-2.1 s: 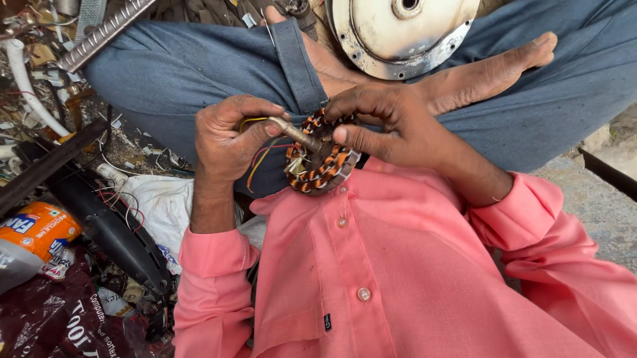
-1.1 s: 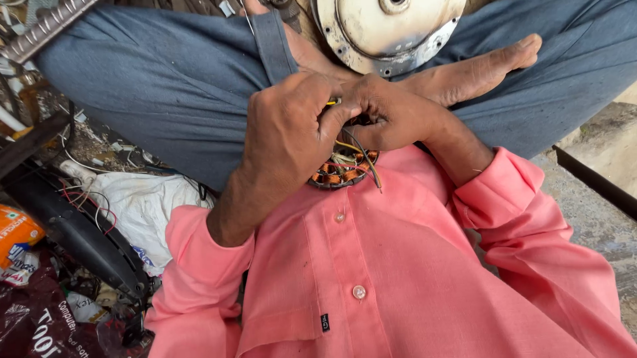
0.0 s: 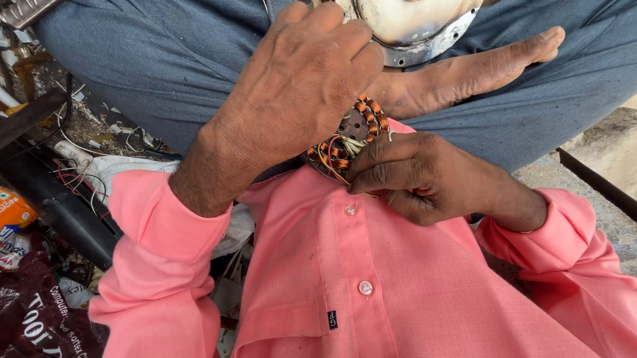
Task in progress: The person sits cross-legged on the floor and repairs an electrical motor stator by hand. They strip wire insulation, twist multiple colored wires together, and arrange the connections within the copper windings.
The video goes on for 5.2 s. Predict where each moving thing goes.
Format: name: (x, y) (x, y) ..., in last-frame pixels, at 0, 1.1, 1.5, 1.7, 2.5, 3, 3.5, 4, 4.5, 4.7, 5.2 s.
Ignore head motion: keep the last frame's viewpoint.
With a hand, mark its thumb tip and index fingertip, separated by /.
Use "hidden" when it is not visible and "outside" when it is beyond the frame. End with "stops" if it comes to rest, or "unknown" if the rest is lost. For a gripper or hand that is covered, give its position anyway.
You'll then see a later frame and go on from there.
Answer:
motor stator with copper windings: (348, 131) (329, 138) (345, 134) stops
short yellow wire: hidden (326, 66) (338, 59) (336, 62) (336, 80) (299, 61) (317, 90) (353, 61) (354, 53) (356, 54) (356, 71)
left hand: (364, 85)/(350, 80) (291, 51)/(284, 47) (289, 82)/(279, 73) (310, 113)/(296, 49) (341, 79)/(344, 73) (287, 69)/(278, 58) (305, 93)/(298, 82) (340, 68)/(339, 52) (340, 60)/(338, 47) (339, 65)/(338, 52) (344, 77)/(343, 64)
right hand: (387, 190)/(358, 191) (337, 119)/(349, 83) (396, 41)/(407, 43) (369, 60)/(376, 46) (351, 90)/(366, 65) (376, 97)/(378, 93) (305, 67)/(309, 56) (322, 76)/(325, 61) (316, 84)/(322, 67) (318, 82)/(324, 65) (322, 87)/(325, 69)

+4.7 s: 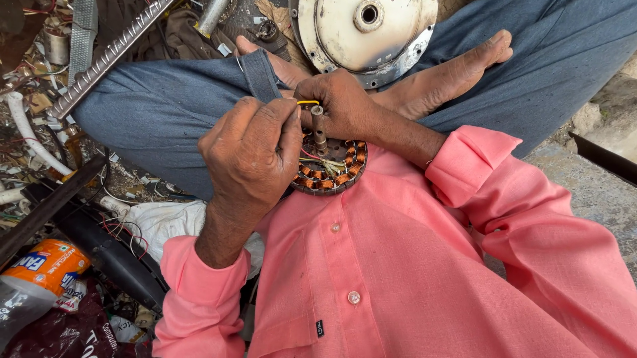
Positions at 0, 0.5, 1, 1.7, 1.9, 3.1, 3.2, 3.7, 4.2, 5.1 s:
motor stator with copper windings: (326, 159) (327, 159) (327, 161) (329, 160) (325, 161) (312, 168) (312, 168) (310, 166) (312, 166) (316, 166)
short yellow wire: (306, 101) (308, 115) hidden hidden hidden (299, 118) (308, 118) hidden hidden hidden
left hand: (295, 112)/(288, 104) (300, 122)/(294, 113) (317, 112)/(317, 104) (321, 117)/(316, 114) (308, 116)/(311, 113) (308, 121)/(313, 113) (314, 128)/(317, 108) (303, 123)/(299, 119) (290, 127)/(299, 113) (303, 118)/(299, 114)
right hand: (296, 120)/(300, 104) (301, 123)/(301, 106) (296, 121)/(295, 104) (297, 120)/(295, 95) (295, 120)/(292, 85) (326, 136)/(319, 119) (327, 134)/(318, 119) (326, 129)/(324, 112) (314, 125)/(306, 126) (316, 120)/(303, 120)

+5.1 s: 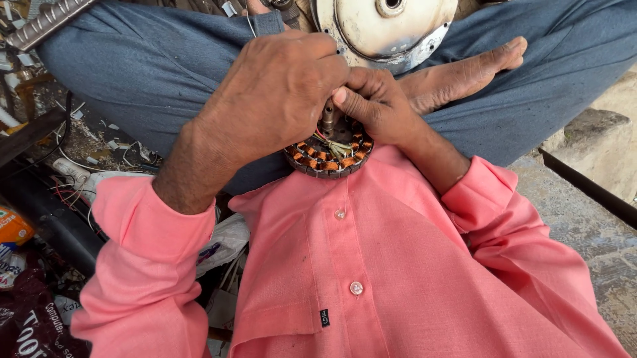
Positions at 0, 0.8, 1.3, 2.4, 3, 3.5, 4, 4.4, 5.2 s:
motor stator with copper windings: (330, 141) (332, 139) (331, 140) (338, 140) (338, 140) (338, 140) (338, 140) (338, 140) (347, 137)
short yellow wire: hidden hidden (308, 82) (326, 69) (340, 82) (341, 88) (336, 77) (341, 80) (338, 72)
left hand: (330, 85)/(327, 81) (334, 73)/(330, 73) (337, 95)/(330, 82) (301, 67)/(306, 46) (329, 89)/(326, 74) (334, 92)/(331, 78) (312, 90)/(320, 72) (327, 90)/(322, 77) (324, 76)/(317, 69)
right hand: (335, 93)/(318, 93) (342, 96)/(322, 95) (341, 101)/(325, 99) (359, 89)/(358, 84) (351, 103)/(369, 71) (335, 96)/(357, 79) (372, 68)/(378, 65) (348, 78)/(363, 78) (348, 109)/(331, 90)

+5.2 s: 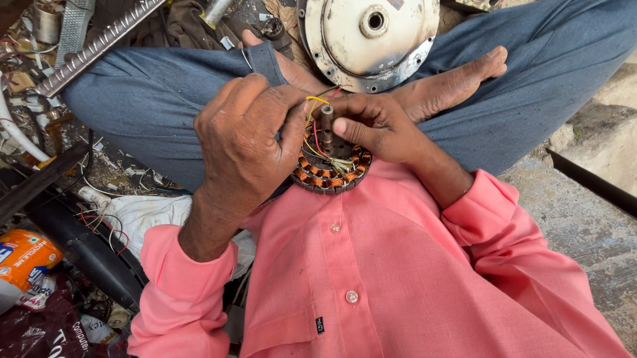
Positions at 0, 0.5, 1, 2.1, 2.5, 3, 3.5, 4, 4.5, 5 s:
short yellow wire: (315, 98) (314, 102) hidden hidden (322, 104) (325, 106) (329, 107) hidden hidden hidden
left hand: (303, 102)/(294, 98) (306, 104)/(302, 98) (329, 101)/(317, 103) (343, 111)/(343, 106) (308, 108)/(320, 94) (327, 110)/(327, 108) (330, 118)/(335, 96) (330, 105)/(322, 107) (324, 101)/(327, 102) (331, 100)/(313, 99)
right hand: (334, 128)/(318, 111) (320, 156)/(329, 138) (329, 155)/(317, 131) (340, 147)/(328, 132) (341, 145)/(326, 131) (341, 145)/(321, 122) (343, 146)/(323, 127) (341, 145)/(323, 127) (340, 143)/(319, 123) (340, 137)/(325, 124)

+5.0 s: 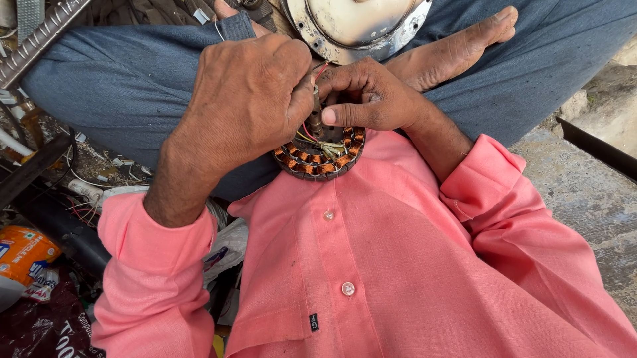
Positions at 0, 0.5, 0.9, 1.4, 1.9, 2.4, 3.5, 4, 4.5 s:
motor stator with copper windings: (320, 140) (319, 137) (320, 138) (309, 143) (276, 160) (259, 152) (281, 151) stops
short yellow wire: hidden (308, 88) (303, 85) (296, 81) (284, 115) (291, 74) hidden hidden (292, 68)
left hand: (310, 79)/(290, 80) (310, 81)/(308, 73) (312, 78)/(298, 74) (279, 121)/(264, 92) (269, 144)/(221, 97) (261, 198)/(251, 189) (282, 193)/(275, 189) (279, 192)/(278, 186) (262, 201)/(268, 171)
right hand: (325, 120)/(308, 107) (322, 121)/(311, 111) (323, 120)/(310, 106) (303, 109)/(293, 99) (266, 126)/(268, 120) (270, 104)/(269, 110) unknown

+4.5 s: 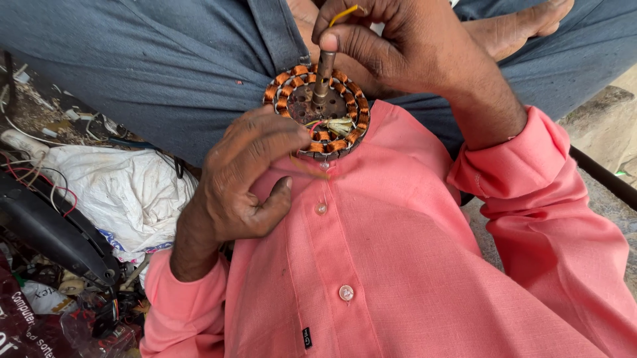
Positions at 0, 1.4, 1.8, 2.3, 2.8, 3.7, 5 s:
motor stator with copper windings: (317, 110) (320, 129) (321, 127) (322, 127) (323, 128) (320, 122) (331, 120)
short yellow wire: (342, 14) (363, 50) (364, 44) (362, 32) (351, 43) (349, 46) (344, 55)
left hand: (283, 172)/(299, 136) (341, 66)/(342, 44) (337, 62)/(337, 43) (351, 42)/(344, 29) (337, 55)/(329, 45) (314, 65)/(303, 37) (333, 122)/(322, 113)
right hand: (330, 40)/(330, 44) (332, 125)/(340, 115) (339, 124)/(346, 117) (344, 127)/(349, 121) (336, 129)/(341, 116) (345, 113)/(346, 96) (341, 103)/(345, 77)

